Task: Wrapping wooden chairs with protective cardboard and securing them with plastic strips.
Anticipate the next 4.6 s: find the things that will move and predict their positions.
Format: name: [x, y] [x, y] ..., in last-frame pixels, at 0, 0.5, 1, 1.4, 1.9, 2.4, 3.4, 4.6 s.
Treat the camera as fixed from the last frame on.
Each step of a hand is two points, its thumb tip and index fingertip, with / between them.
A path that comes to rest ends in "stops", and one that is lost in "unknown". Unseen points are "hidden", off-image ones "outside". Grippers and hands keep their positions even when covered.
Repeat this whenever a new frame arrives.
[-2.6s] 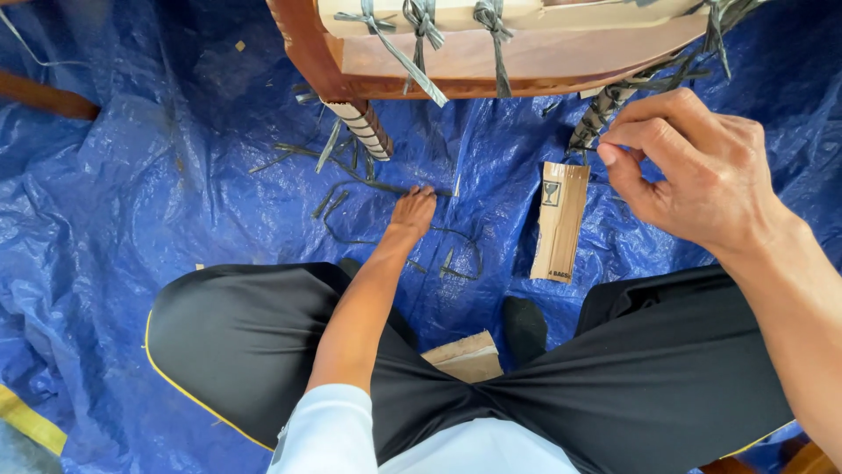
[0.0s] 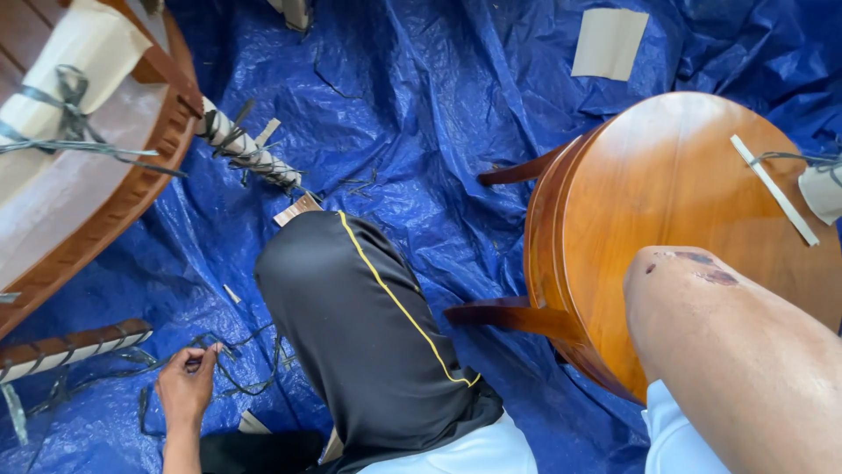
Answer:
grey plastic strip: [208, 344] [220, 339] [114, 256] [79, 219] [125, 212] [39, 126] hidden hidden
left hand: [216, 348]/[206, 355] [209, 329]/[203, 339] [103, 232]/[106, 228] [63, 195]/[82, 191] [180, 199]/[174, 165] [83, 145]/[40, 89] [72, 56]/[49, 66] [88, 84]/[68, 74]

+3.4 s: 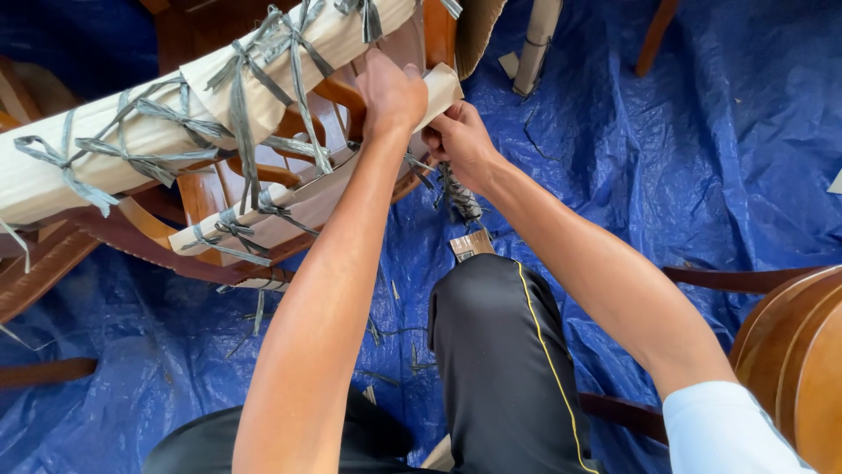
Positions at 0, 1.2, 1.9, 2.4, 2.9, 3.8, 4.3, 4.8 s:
grey plastic strip: hidden hidden [422, 83] [462, 139] [459, 130] [459, 112] [454, 107] [453, 100]
left hand: [411, 68]/[390, 71] [419, 90]/[413, 81] [416, 76]/[420, 66] [419, 105]/[440, 82] [435, 125]/[461, 107] [419, 106]/[419, 70] [434, 87]/[420, 83] [432, 61]/[418, 82]
right hand: [423, 115]/[423, 125] [433, 109]/[434, 129] [435, 108]/[439, 124] [454, 122]/[441, 105] [448, 118]/[430, 100] [445, 116]/[429, 101] [445, 105]/[447, 95] [438, 93]/[445, 91]

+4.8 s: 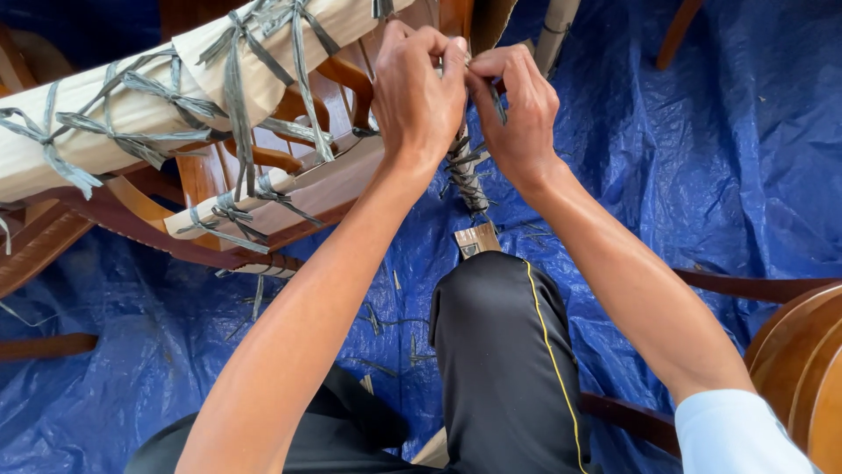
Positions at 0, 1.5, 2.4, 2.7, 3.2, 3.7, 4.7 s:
grey plastic strip: [484, 82] [510, 52] [516, 56] [499, 77] [497, 107] [503, 110] [525, 141]
left hand: [465, 40]/[448, 63] [451, 79]/[448, 47] [472, 53]/[471, 34] [470, 50]/[464, 45] [458, 63]/[466, 55] [460, 59]/[463, 44] [323, 338]/[321, 330]
right hand: [470, 74]/[478, 72] [479, 62]/[473, 64] [469, 75]/[463, 79] [468, 82]/[473, 70] [479, 77]/[485, 77] [474, 80]/[481, 81] [514, 166]/[520, 173]

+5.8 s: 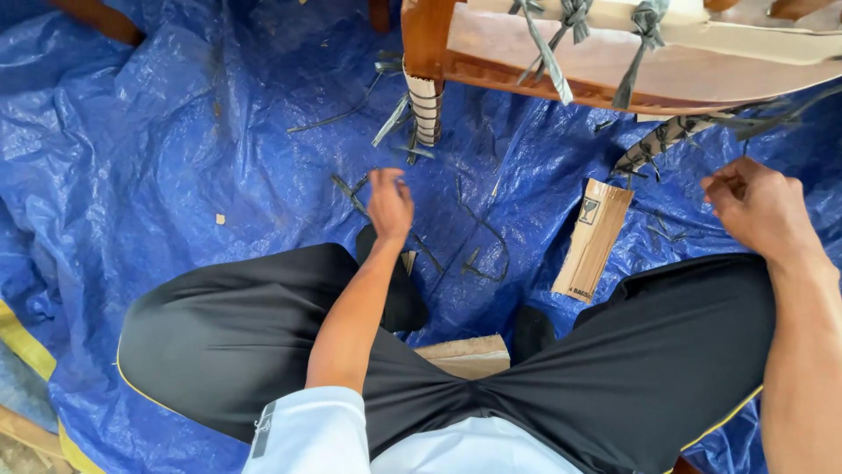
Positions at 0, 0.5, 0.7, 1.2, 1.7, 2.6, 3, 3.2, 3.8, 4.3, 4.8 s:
wooden armchair with tied cardboard padding: [605, 46] [605, 46] [605, 46] [605, 46] [605, 46] [605, 46] [605, 46] [605, 46] [605, 46] [605, 46] [681, 15]
brown printed cardboard piece: [592, 241] [592, 241] [592, 241] [592, 241] [592, 241] [631, 224] [647, 263] [655, 324] [661, 332] [799, 343] [799, 343]
bunch of grey plastic strips: [358, 195] [374, 190] [411, 189] [463, 225] [368, 196] [420, 205] [445, 208] [447, 206] [413, 217] [77, 219] [372, 118]
left hand: [401, 187]/[398, 174] [377, 204]/[363, 199] [413, 196]/[410, 192] [460, 231]/[467, 222] [377, 196]/[379, 203] [413, 207]/[417, 213] [437, 212]/[437, 220] [440, 218]/[440, 227] [415, 215]/[430, 223] [156, 193]/[223, 221] [384, 101]/[386, 114]
right hand: [711, 185]/[718, 187] [698, 182]/[703, 182] [697, 182]/[705, 184] [697, 187]/[705, 186] [672, 183]/[673, 181] [623, 258]/[635, 257] [652, 298]/[655, 292] [651, 353]/[655, 352] [651, 363]/[659, 363] [789, 260]/[795, 248] outside

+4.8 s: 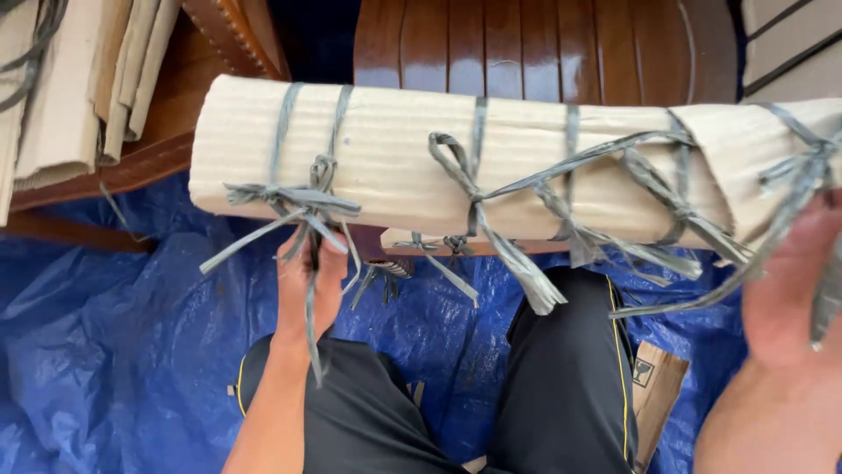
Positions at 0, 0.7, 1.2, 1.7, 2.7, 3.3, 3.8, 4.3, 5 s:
wooden armchair with tied cardboard padding: [526, 145] [559, 126] [564, 78] [511, 134] stops
cream cardboard sheet: outside outside outside outside [766, 338] [420, 200] [433, 167] [444, 166] [458, 165]
bunch of grey plastic strips: [305, 250] [374, 216] [432, 188] [370, 185] [433, 334] stops
left hand: [322, 234]/[329, 241] [422, 196]/[402, 174] [487, 161]/[462, 138] [400, 167]/[394, 157] [463, 303]/[461, 277] [422, 202]/[393, 147] [480, 169]/[462, 128] unknown
right hand: outside/[833, 162] outside unknown

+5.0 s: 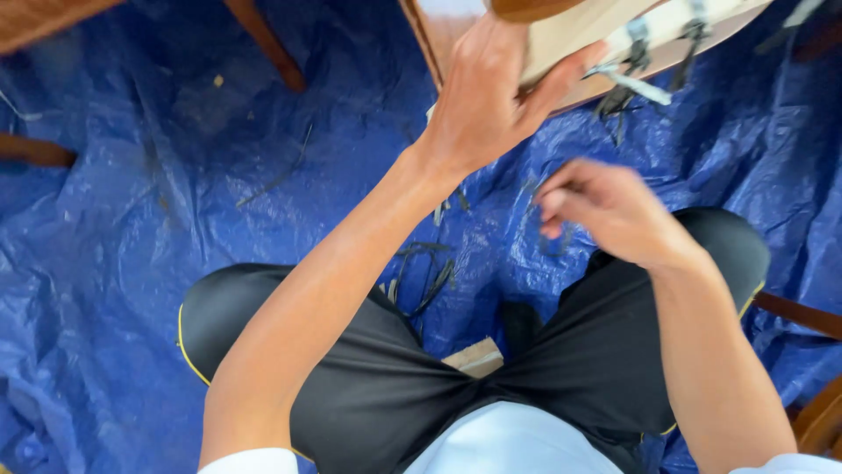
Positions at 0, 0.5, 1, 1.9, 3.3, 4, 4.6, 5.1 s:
cream cardboard sheet: [572, 33] [584, 27] [587, 54] [704, 33] stops
grey plastic strip: [546, 224] [579, 89] [458, 60] [564, 60] [538, 73] [595, 74] [593, 61] [589, 36]
left hand: [589, 67]/[579, 23] [586, 38]/outside outside [582, 120]/[563, 124] [636, 170]/[622, 165] [584, 74]/[578, 59] [553, 50]/[552, 68] [515, 58]/[511, 53]
right hand: [551, 191]/[549, 194] outside [577, 21]/outside [616, 26]/[651, 29] [565, 106]/[583, 35] [614, 67]/[624, 52] [595, 56]/[620, 60] [621, 30]/[618, 32]

